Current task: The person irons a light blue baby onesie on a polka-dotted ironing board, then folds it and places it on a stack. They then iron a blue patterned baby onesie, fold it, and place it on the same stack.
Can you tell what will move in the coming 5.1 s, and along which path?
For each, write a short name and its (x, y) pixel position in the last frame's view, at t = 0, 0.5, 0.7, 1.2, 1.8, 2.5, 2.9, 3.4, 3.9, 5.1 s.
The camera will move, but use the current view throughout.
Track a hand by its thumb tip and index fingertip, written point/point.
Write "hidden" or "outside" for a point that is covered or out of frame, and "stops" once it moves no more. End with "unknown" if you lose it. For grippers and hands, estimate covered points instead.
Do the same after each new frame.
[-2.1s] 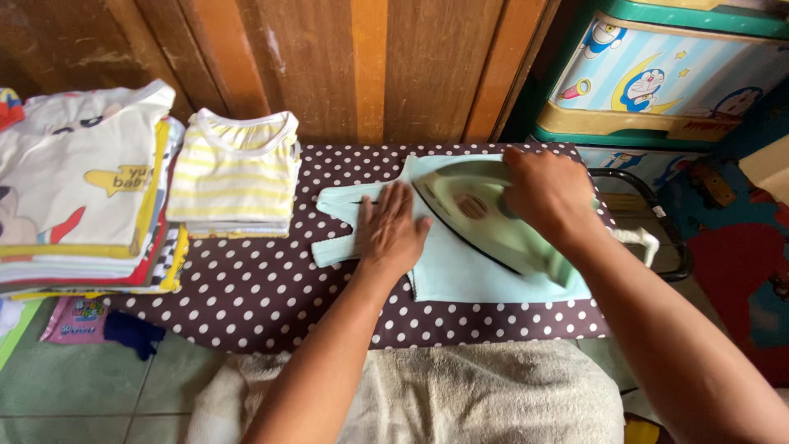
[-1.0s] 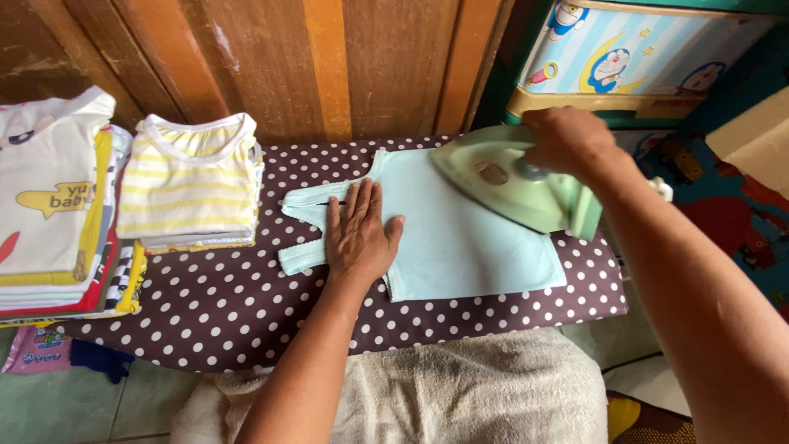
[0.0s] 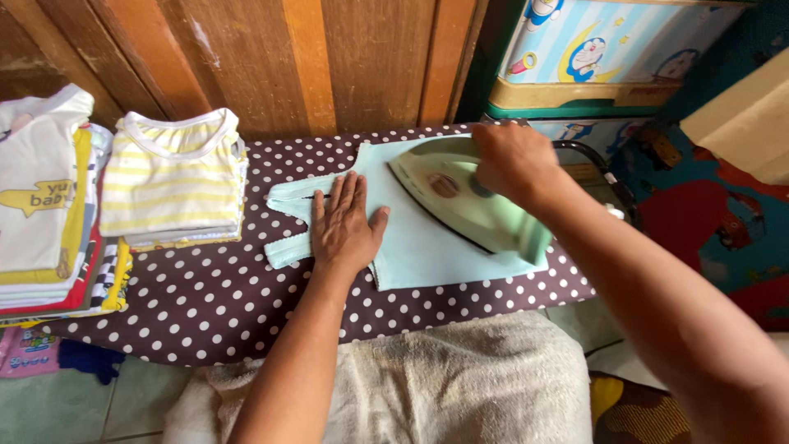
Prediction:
green clothes iron: (469, 194) (493, 244) (478, 251) (481, 267) (483, 279) (413, 250) (379, 245) (358, 243) (431, 221) (433, 182)
left hand: (385, 209)/(359, 176) (342, 232)/(318, 198) (340, 233)/(317, 199) (338, 232)/(316, 198) (336, 232)/(315, 200) (286, 216)/(282, 184) (251, 217)/(259, 183) (233, 218)/(249, 185) (298, 222)/(274, 194) (375, 208)/(350, 177)
right hand: (489, 164)/(480, 146) (505, 222)/(495, 196) (489, 230)/(482, 205) (492, 246)/(490, 224) (506, 263)/(485, 235) (419, 229)/(416, 207) (379, 222)/(365, 201) (363, 221)/(348, 200) (439, 199)/(433, 172) (447, 153)/(435, 128)

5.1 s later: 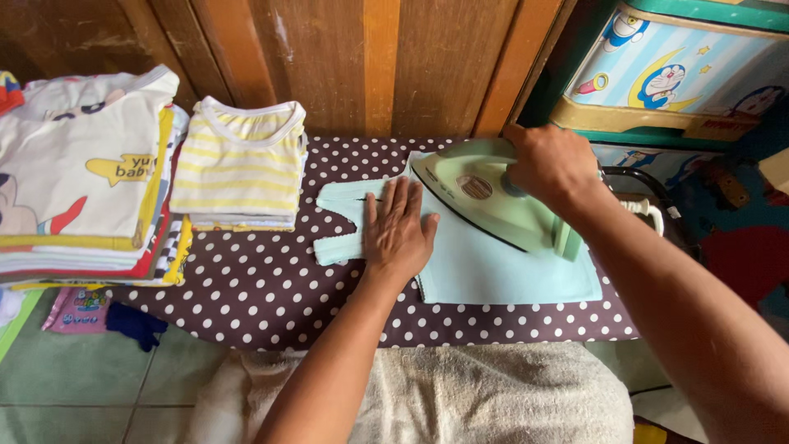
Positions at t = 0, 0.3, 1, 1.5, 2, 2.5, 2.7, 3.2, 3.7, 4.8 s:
green clothes iron: (498, 196) (514, 168) (575, 186) (536, 189) (507, 209) (563, 221) (600, 245) (622, 257) (682, 217) (720, 219)
light blue sleeveless baby top: (462, 247) (462, 247) (462, 247) (462, 247) (462, 247) (462, 247) (462, 247) (462, 247) (462, 247) (469, 229)
left hand: (436, 215)/(413, 180) (436, 216)/(414, 182) (438, 218)/(418, 184) (438, 218)/(417, 184) (438, 219)/(418, 185) (440, 219)/(420, 184) (439, 219)/(420, 184) (439, 219)/(421, 185) (440, 218)/(421, 184) (418, 184)/(403, 175)
right hand: (519, 168)/(508, 141) (531, 142)/(523, 125) (594, 165)/(586, 143) (553, 167)/(540, 145) (516, 174)/(511, 157) (581, 185)/(580, 165) (606, 215)/(599, 186) (626, 224)/(621, 196) (694, 191)/(696, 175) (520, 173)/(523, 140)

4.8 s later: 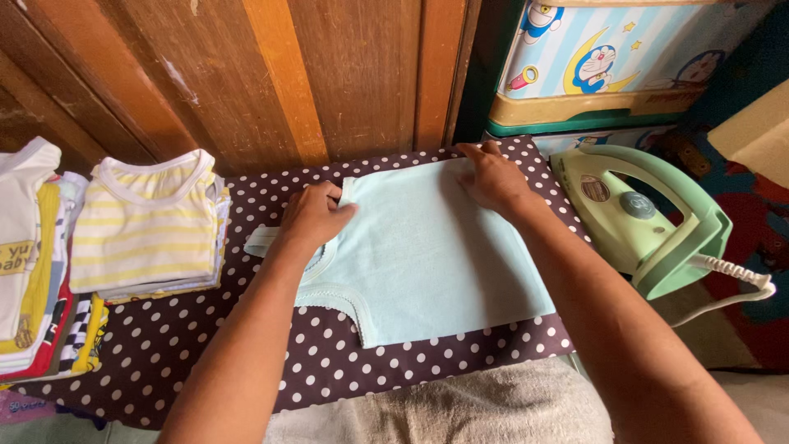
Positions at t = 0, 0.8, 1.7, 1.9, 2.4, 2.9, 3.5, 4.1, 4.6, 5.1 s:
green clothes iron: (636, 216) (636, 216) (636, 216) (636, 216) (652, 211) (424, 233) (329, 226) (323, 229) (440, 228) (426, 214)
light blue sleeveless baby top: (407, 253) (414, 128) (429, 244) (424, 240) (393, 271) stops
left hand: (355, 209)/(340, 200) (303, 130)/(288, 124) (398, 316)/(400, 292) (399, 314)/(400, 303) (353, 264)/(348, 239) (308, 249)/(277, 213) (295, 251)/(239, 208) (295, 251)/(243, 210) (357, 231)/(328, 196) (368, 240)/(338, 204)
right hand: (462, 181)/(461, 145) (536, 60)/(537, 51) (573, 264)/(554, 272) (641, 202)/(639, 187) (650, 180)/(674, 136) (451, 203)/(436, 157) (355, 202)/(331, 161) (349, 202)/(325, 160) (469, 203)/(458, 157) (450, 184)/(442, 147)

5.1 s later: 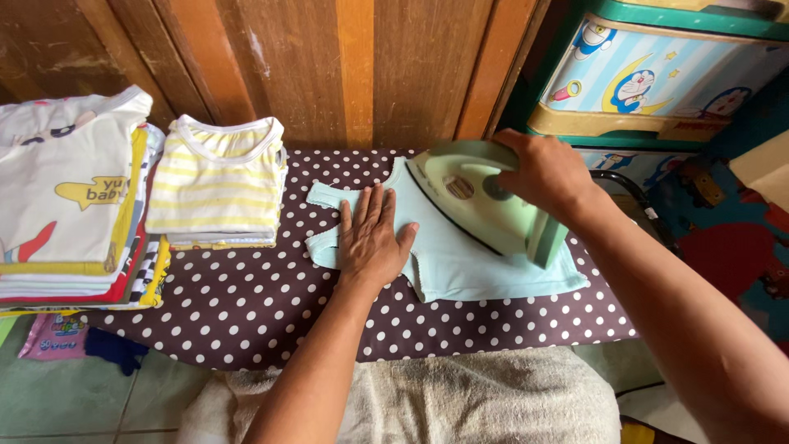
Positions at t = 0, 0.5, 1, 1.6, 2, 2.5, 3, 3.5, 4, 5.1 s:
green clothes iron: (486, 199) (547, 208) (493, 238) (418, 266) (575, 262) (548, 231) (545, 203) (545, 199) (582, 281) (570, 227)
light blue sleeveless baby top: (449, 244) (449, 244) (449, 244) (449, 244) (449, 244) (455, 246) (464, 242) (474, 241) (464, 231) (472, 241)
left hand: (416, 223)/(389, 189) (414, 226)/(393, 190) (333, 256)/(323, 227) (326, 258)/(310, 223) (330, 257)/(318, 219) (459, 313)/(457, 299) (526, 323)/(530, 299) (585, 354)/(586, 308) (445, 315)/(444, 299) (425, 192)/(419, 167)
right hand: (501, 178)/(496, 144) (559, 190)/(556, 150) (507, 212)/(492, 175) (434, 238)/(415, 202) (595, 236)/(587, 191) (558, 209)/(555, 165) (550, 180)/(538, 147) (550, 181)/(544, 153) (587, 256)/(573, 232) (585, 206)/(584, 169)

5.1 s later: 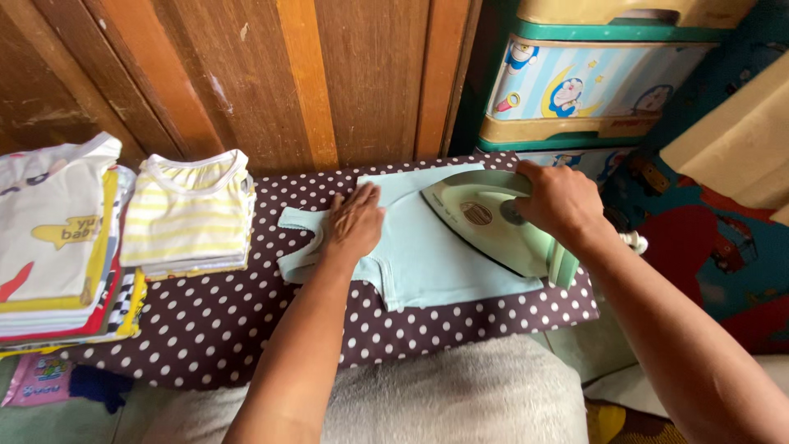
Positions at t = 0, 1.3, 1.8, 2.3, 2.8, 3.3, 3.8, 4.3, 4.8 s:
green clothes iron: (501, 222) (459, 182) (468, 233) (599, 228) (603, 228) (612, 226) stops
light blue sleeveless baby top: (417, 242) (417, 242) (417, 242) (417, 242) (417, 242) (414, 236) (406, 223) (406, 222) (398, 225)
left hand: (382, 207)/(375, 184) (371, 207)/(354, 173) (387, 223)/(371, 190) (404, 258)/(384, 225) (395, 264)/(391, 237) (393, 303)/(394, 291) (385, 247)/(381, 240) (372, 227)/(364, 216) (363, 193)/(358, 186)
right hand: (520, 203)/(515, 170) (477, 161)/(469, 142) (479, 212)/(468, 191) (619, 209)/(628, 187) (605, 220)/(629, 179) (523, 288)/(503, 271) (502, 229)/(497, 222) (498, 211)/(489, 199) (464, 181)/(446, 162)

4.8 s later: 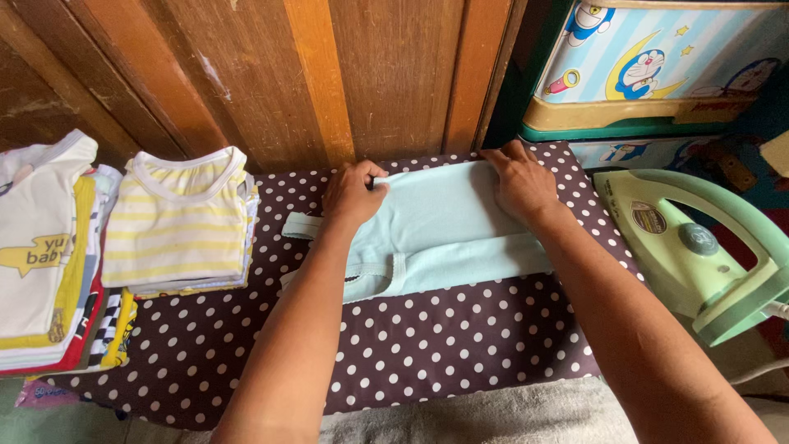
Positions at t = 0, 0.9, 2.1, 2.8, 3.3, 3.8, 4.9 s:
green clothes iron: (693, 247) (693, 247) (693, 247) (693, 247) (693, 247) (693, 247) (517, 297)
light blue sleeveless baby top: (425, 228) (425, 250) (447, 236) (502, 234) (487, 245) (493, 236) (470, 217)
left hand: (386, 188)/(380, 178) (320, 218)/(329, 200) (347, 163)/(352, 155) (464, 182)/(458, 173) (428, 249)/(418, 232) (527, 299)/(511, 252) (416, 273)/(402, 275)
right hand: (507, 175)/(487, 151) (440, 257)/(425, 242) (343, 289)/(342, 270) (578, 253)/(586, 249) (536, 201)/(538, 195) (548, 199)/(552, 189) (528, 263)/(507, 220)

